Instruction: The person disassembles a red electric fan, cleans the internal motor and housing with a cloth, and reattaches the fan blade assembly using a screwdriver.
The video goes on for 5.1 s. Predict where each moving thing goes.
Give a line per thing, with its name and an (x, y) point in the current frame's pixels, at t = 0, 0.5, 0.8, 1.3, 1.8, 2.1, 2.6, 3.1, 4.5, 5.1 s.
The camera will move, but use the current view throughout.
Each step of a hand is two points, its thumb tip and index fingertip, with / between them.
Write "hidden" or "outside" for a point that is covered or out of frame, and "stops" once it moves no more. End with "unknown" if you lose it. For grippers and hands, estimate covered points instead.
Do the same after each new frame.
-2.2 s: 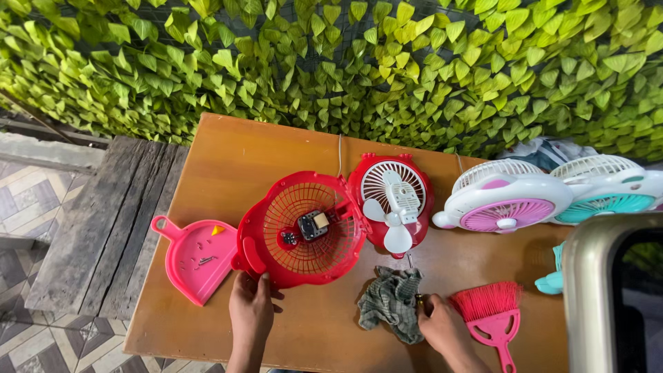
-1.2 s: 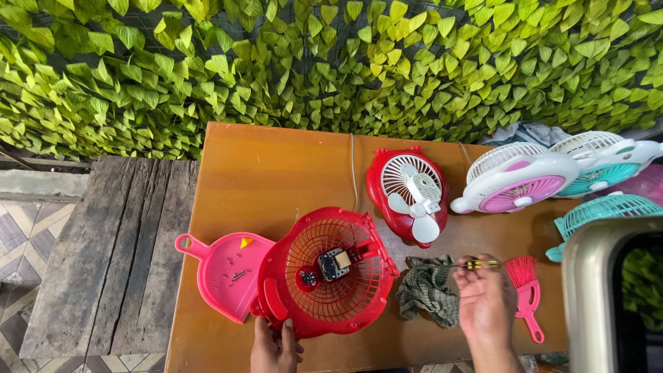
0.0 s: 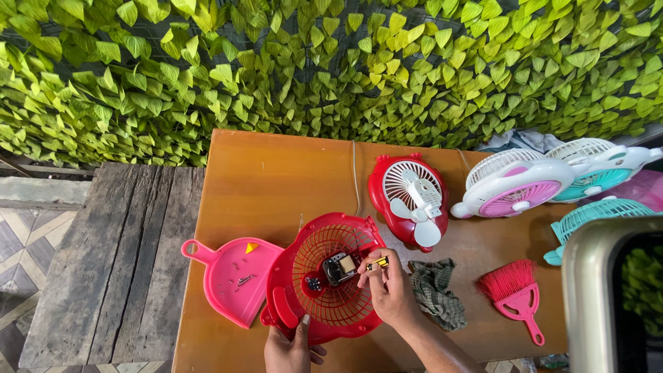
yellow and black screwdriver: (375, 264) (372, 265) (356, 272) hidden hidden hidden (341, 269) (343, 271) (408, 267) (351, 248)
left hand: (305, 313)/(297, 311) (306, 314)/(298, 312) (305, 314)/(298, 311) (303, 314)/(296, 311) (305, 312)/(296, 310) (306, 312)/(297, 310) (305, 312)/(297, 310) (305, 313)/(297, 311) (334, 285)/(318, 253) (333, 286)/(314, 264)
right hand: (371, 266)/(370, 259) (369, 271)/(368, 259) (356, 277)/(357, 268) (349, 284)/(343, 266) (334, 289)/(339, 259) (341, 282)/(344, 260) (340, 281)/(345, 262) (338, 276)/(341, 261) (411, 269)/(413, 256) (348, 254)/(350, 243)

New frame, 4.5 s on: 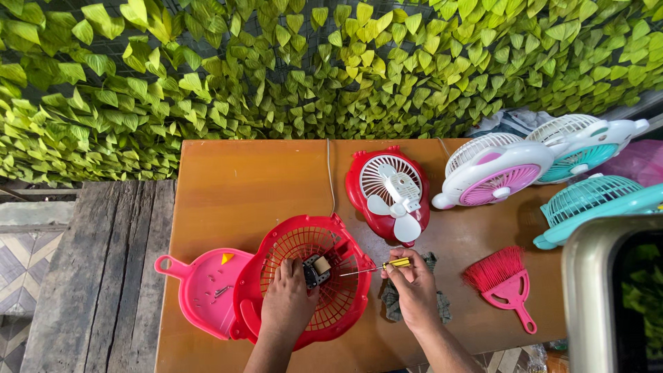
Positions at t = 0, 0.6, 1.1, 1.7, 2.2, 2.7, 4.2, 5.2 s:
yellow and black screwdriver: (387, 265) (322, 252) (314, 247) (310, 248) (297, 260) hidden hidden hidden
right hand: (390, 268)/(391, 254) (319, 259)/(321, 247) (311, 254)/(313, 241) (306, 254)/(309, 241) (292, 259)/(304, 253) (289, 266)/(297, 251) (285, 262)/(292, 257) (291, 265)/(287, 243)

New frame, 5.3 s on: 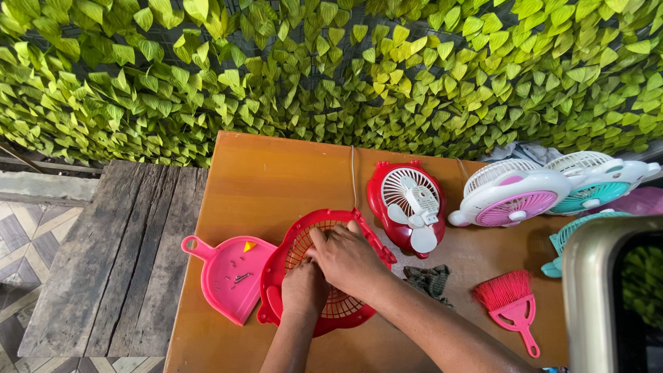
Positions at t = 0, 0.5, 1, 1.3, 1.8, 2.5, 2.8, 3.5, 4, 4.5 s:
left hand: (322, 277)/(316, 270) (331, 282)/(316, 265) (320, 279)/(317, 266) (320, 279)/(318, 268) (321, 281)/(317, 267) (334, 284)/(318, 268) (335, 288)/(318, 255) (334, 287)/(314, 253) (335, 296)/(316, 255) (337, 294)/(318, 255)
right hand: (314, 257)/(324, 243) (339, 259)/(347, 249) (344, 270)/(344, 261) (339, 274)/(343, 265) (340, 271)/(344, 266) (342, 260)/(353, 255) (356, 276)/(359, 266) (360, 281)/(349, 251) (356, 269)/(336, 246) (354, 271)/(341, 252)

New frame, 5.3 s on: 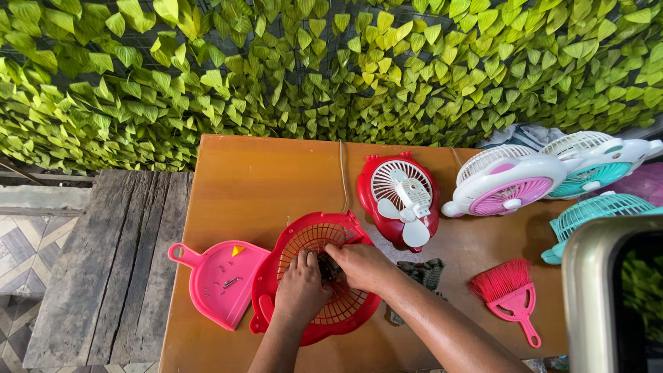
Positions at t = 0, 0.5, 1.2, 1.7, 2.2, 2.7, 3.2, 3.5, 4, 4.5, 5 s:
yellow and black screwdriver: hidden (363, 238) (359, 262) (359, 262) (354, 264) hidden hidden hidden hidden hidden hidden
right hand: (348, 269)/(333, 249) (360, 238)/(358, 234) (351, 262)/(360, 256) (348, 264)/(359, 257) (343, 267)/(355, 258) (334, 275)/(350, 269) (339, 281)/(332, 249) (326, 273)/(329, 250) (336, 272)/(322, 240) (342, 277)/(328, 242) (326, 276)/(323, 240)

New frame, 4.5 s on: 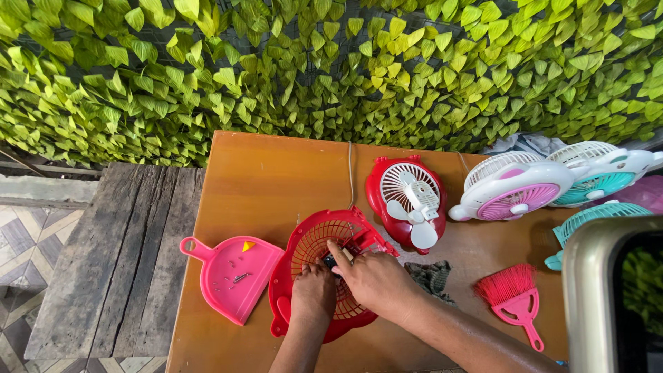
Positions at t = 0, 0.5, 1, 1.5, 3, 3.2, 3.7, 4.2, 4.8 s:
left hand: (324, 284)/(315, 258) (324, 286)/(313, 260) (333, 280)/(315, 259) (323, 285)/(316, 262) (324, 284)/(318, 272) stops
right hand: (354, 277)/(340, 242) (339, 275)/(337, 239) (342, 244)/(345, 232) (338, 248)/(343, 241) (337, 249)/(324, 220) (339, 257)/(322, 219) (333, 258)/(333, 240) (328, 257)/(330, 228) (333, 258)/(319, 225)

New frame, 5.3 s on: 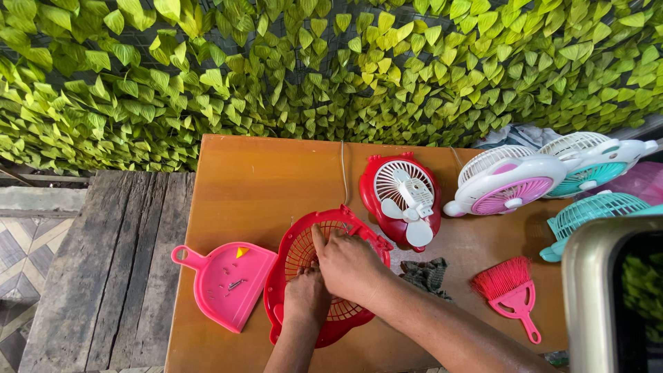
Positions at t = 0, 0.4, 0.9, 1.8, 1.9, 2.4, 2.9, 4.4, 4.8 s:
yellow and black screwdriver: hidden hidden hidden hidden hidden hidden (372, 255) (360, 263) hidden
left hand: (322, 285)/(318, 275) (321, 285)/(317, 283) (323, 281)/(317, 274) (329, 280)/(314, 265) (326, 280)/(315, 252) (322, 281)/(317, 279) (338, 281)/(311, 264) (326, 281)/(310, 254) (334, 278)/(309, 256)
right hand: (337, 262)/(320, 228) (331, 266)/(320, 242) (325, 253)/(328, 230) (326, 244)/(337, 248) (326, 243)/(336, 253) (330, 264)/(327, 252) (361, 257)/(365, 249) (351, 268)/(357, 263) (341, 267)/(359, 251)

